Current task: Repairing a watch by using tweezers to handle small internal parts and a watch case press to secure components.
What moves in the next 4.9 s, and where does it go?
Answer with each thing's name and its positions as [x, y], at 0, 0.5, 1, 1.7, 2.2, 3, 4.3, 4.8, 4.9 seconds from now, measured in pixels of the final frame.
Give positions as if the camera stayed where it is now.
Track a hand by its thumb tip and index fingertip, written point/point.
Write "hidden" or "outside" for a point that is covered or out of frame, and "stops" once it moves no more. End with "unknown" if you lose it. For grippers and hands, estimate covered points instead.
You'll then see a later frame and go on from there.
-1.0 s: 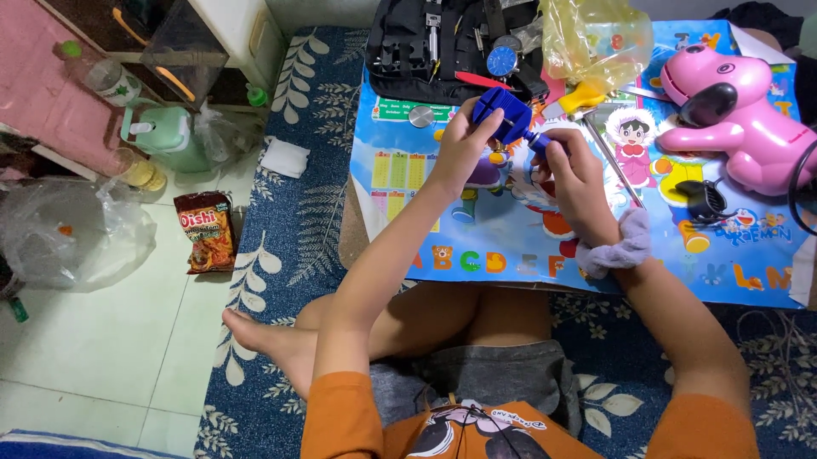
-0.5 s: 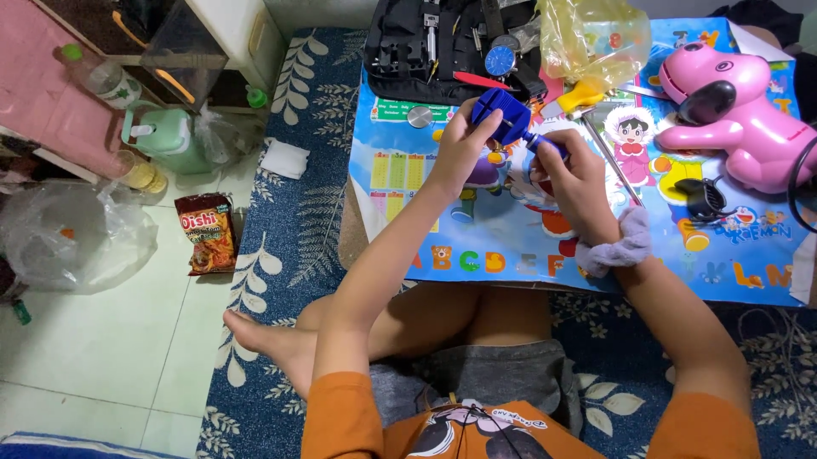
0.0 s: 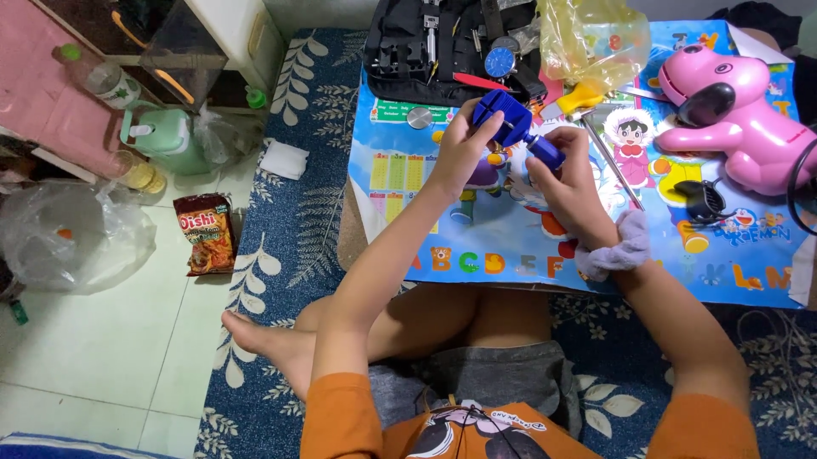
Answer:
blue plastic watch repair tool with screw handle: [509, 122] [510, 123] [510, 124] [509, 125] [509, 126] [511, 125] [532, 121] [521, 129] [522, 129]
left hand: [506, 110]/[492, 96] [505, 113]/[492, 98] [505, 111]/[493, 99] [505, 114]/[492, 101] [503, 113]/[492, 102] [507, 114]/[494, 102] [425, 95]/[510, 99] [471, 115]/[499, 99] [475, 116]/[501, 98]
right hand: [530, 159]/[549, 140] [535, 152]/[536, 137] [529, 155]/[546, 133] [525, 163]/[551, 127] [534, 155]/[544, 137] [531, 158]/[555, 130] [558, 148]/[577, 143] [540, 159]/[562, 145] [541, 159]/[563, 145]

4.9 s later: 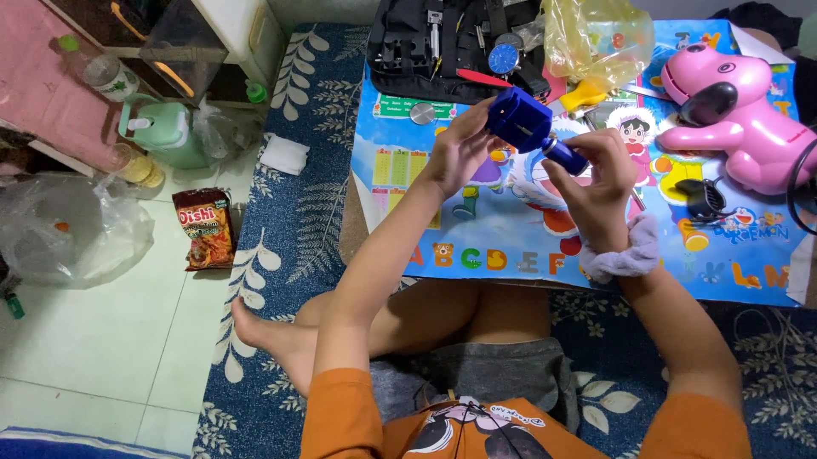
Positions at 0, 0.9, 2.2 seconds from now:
left hand: [480, 111]/[506, 94] [498, 110]/[520, 95] [499, 116]/[516, 103]
right hand: [546, 155]/[568, 142] [581, 145]/[550, 148] [581, 138]/[559, 161]

